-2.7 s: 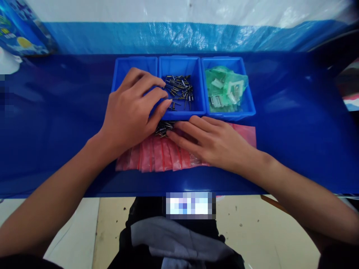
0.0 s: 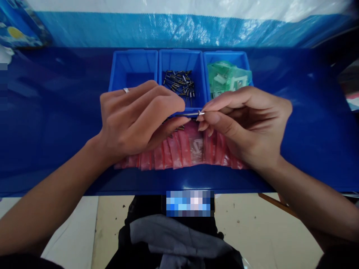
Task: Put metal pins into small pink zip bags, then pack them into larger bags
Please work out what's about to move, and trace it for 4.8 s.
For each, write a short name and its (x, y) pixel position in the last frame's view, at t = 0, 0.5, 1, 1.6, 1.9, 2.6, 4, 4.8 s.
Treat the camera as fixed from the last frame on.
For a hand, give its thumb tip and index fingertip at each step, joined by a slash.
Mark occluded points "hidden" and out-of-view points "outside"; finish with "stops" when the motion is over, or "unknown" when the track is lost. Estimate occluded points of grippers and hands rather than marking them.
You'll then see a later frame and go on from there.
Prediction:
metal pin: (196, 114) (195, 105) hidden hidden hidden hidden hidden hidden
metal pin: hidden hidden hidden (189, 119) (194, 116) (194, 115) (188, 96) hidden
left hand: (184, 118)/(175, 114) (176, 108)/(172, 107) (170, 108)/(165, 104) (180, 120)/(181, 107) (180, 118)/(180, 114) (181, 119)/(184, 118) (174, 107)/(170, 99) (166, 115)/(165, 105)
right hand: (198, 128)/(211, 108) (207, 115)/(215, 99) (189, 130)/(178, 127) (199, 122)/(192, 125) (202, 121)/(200, 117) (205, 118)/(201, 115) (203, 118)/(202, 106) (190, 130)/(188, 130)

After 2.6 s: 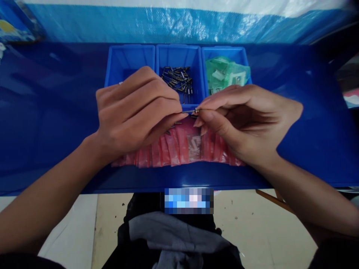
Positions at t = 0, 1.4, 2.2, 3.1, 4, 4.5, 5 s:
metal pin: (192, 111) (186, 92) hidden hidden hidden hidden hidden
left hand: (179, 115)/(182, 115) (172, 103)/(168, 94) (164, 112)/(163, 102) (179, 124)/(184, 118) (183, 120)/(180, 116) (182, 125)/(180, 118) (171, 116)/(179, 88)
right hand: (203, 114)/(199, 110) (202, 114)/(200, 102) (188, 127)/(187, 127) (201, 118)/(201, 119) (199, 116)/(202, 112) (198, 117)/(201, 113) (231, 82)/(226, 57)

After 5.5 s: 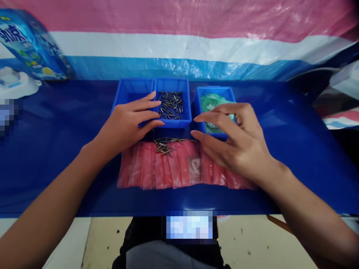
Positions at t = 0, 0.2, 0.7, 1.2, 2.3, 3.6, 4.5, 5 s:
empty blue bin: (135, 93) (135, 94) (135, 96) (139, 95) (143, 105) stops
blue bin of metal pins: (172, 102) (172, 103) (171, 104) (175, 106) (180, 112) stops
left hand: (162, 125)/(160, 120) (162, 125)/(160, 120) (162, 122)/(162, 120) (158, 127)/(162, 124) (166, 138)/(170, 135) (182, 146)/(177, 144) (165, 128)/(164, 125) (164, 138)/(171, 129)
right hand: (202, 137)/(194, 133) (197, 141)/(189, 140) (196, 138)/(189, 154) (194, 148)/(188, 146) unknown

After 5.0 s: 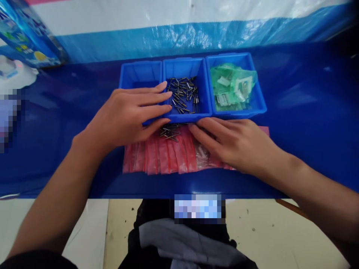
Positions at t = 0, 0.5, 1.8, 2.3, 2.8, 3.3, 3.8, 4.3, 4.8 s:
metal pin: hidden (200, 124) hidden (195, 125) (197, 124) (186, 102) hidden hidden hidden
left hand: (167, 120)/(174, 109) (185, 135)/(191, 122) (189, 132)/(194, 127) (193, 136)/(185, 125) (191, 132)/(183, 123) (170, 108)/(168, 110) (169, 104)/(163, 105) (170, 108)/(164, 108) (172, 110)/(169, 108)

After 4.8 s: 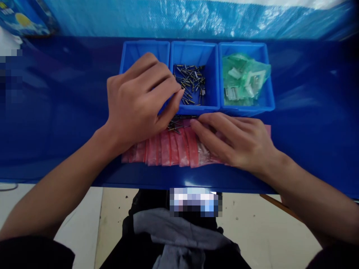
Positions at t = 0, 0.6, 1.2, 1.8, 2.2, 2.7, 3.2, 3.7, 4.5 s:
metal pin: hidden (212, 110) (214, 112) (215, 113) (215, 115) (213, 115) (209, 95) hidden hidden
left hand: (179, 99)/(176, 97) (194, 111)/(197, 110) (206, 122)/(215, 107) (206, 114)/(199, 110) (204, 116)/(198, 110) (200, 121)/(198, 111) (191, 99)/(184, 97) (175, 113)/(183, 97) (175, 112)/(179, 97)
right hand: (205, 130)/(193, 126) (222, 116)/(221, 106) (226, 114)/(228, 98) (218, 120)/(225, 110) (217, 122)/(225, 110) (219, 124)/(230, 112) (225, 113)/(234, 94) (204, 129)/(194, 125) (221, 123)/(203, 125)

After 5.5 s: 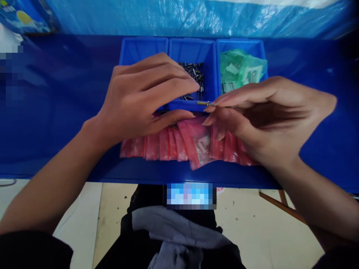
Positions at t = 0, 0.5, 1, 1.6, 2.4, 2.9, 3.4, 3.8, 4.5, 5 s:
metal pin: hidden hidden hidden hidden hidden hidden (199, 100) (204, 98) (203, 107) (200, 106)
left hand: (192, 115)/(201, 95) (195, 111)/(191, 102) (199, 114)/(190, 105) (199, 113)/(192, 103) (173, 92)/(176, 88) (172, 90)/(175, 88) (188, 111)/(193, 92) (184, 101)/(185, 93) (190, 112)/(188, 104) (189, 114)/(183, 109)
right hand: (218, 110)/(215, 104) (208, 117)/(219, 103) (209, 119)/(219, 106) (210, 116)/(222, 103) (191, 130)/(172, 123) (185, 126)/(185, 130) (223, 103)/(211, 105) (219, 106)/(222, 95) (213, 114)/(230, 95) (213, 114)/(220, 102)

